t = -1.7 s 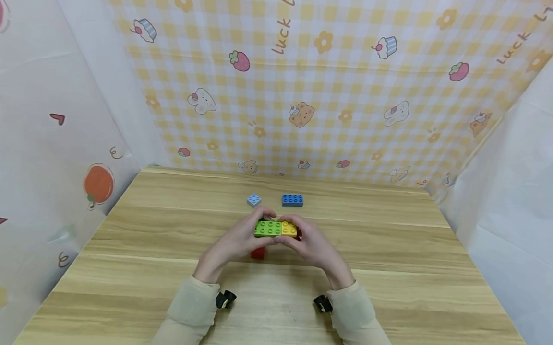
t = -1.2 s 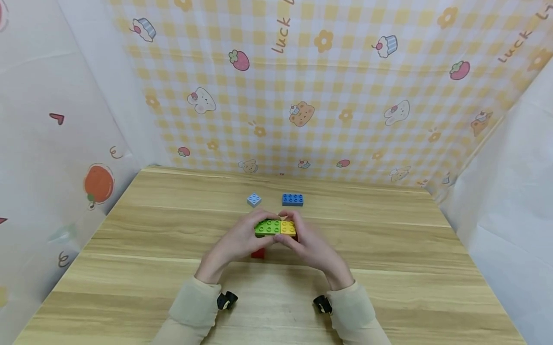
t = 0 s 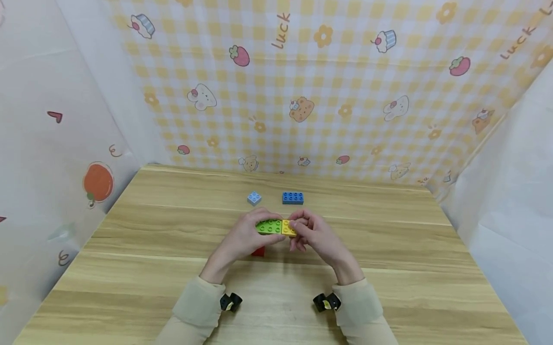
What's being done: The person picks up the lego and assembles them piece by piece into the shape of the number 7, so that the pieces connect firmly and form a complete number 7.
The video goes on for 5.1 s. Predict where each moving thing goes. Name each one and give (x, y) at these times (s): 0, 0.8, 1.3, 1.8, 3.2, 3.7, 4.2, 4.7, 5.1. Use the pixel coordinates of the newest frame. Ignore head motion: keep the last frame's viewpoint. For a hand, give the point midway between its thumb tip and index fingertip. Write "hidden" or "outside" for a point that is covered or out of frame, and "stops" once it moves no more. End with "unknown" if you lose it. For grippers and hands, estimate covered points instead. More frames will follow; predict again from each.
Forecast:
long blue lego brick: (293, 197) (293, 197) (293, 197) (293, 197) (295, 196) (300, 203) (307, 200) (294, 213) (289, 219)
right hand: (285, 224) (287, 222) (287, 220) (302, 200) (294, 202) (299, 207) (305, 205) (293, 219) (287, 226)

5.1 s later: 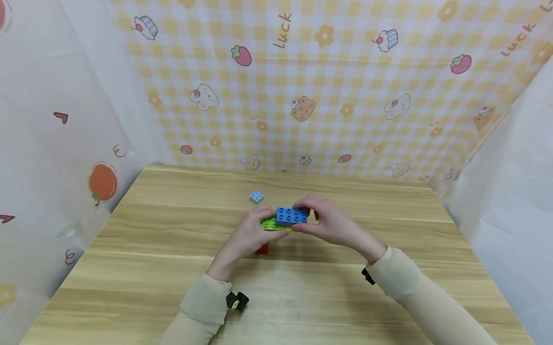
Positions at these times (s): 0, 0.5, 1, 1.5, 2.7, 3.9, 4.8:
left hand: (284, 228) (283, 229) (284, 228) (284, 229) (284, 227) (285, 227) (272, 213)

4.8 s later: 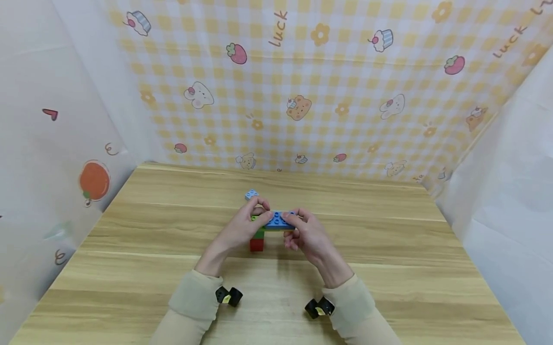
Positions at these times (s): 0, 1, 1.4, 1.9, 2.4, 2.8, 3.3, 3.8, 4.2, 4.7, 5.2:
left hand: (267, 213) (270, 212) (271, 211) (272, 211) (257, 199) (249, 195) (244, 201) (246, 199) (250, 199) (247, 197) (247, 195)

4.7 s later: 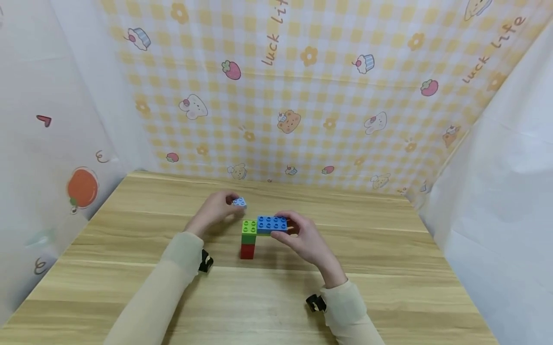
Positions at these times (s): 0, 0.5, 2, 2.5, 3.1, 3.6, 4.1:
small light blue lego brick: (239, 203) (239, 201) (251, 220) stops
left hand: (238, 205) (238, 203) (247, 225) stops

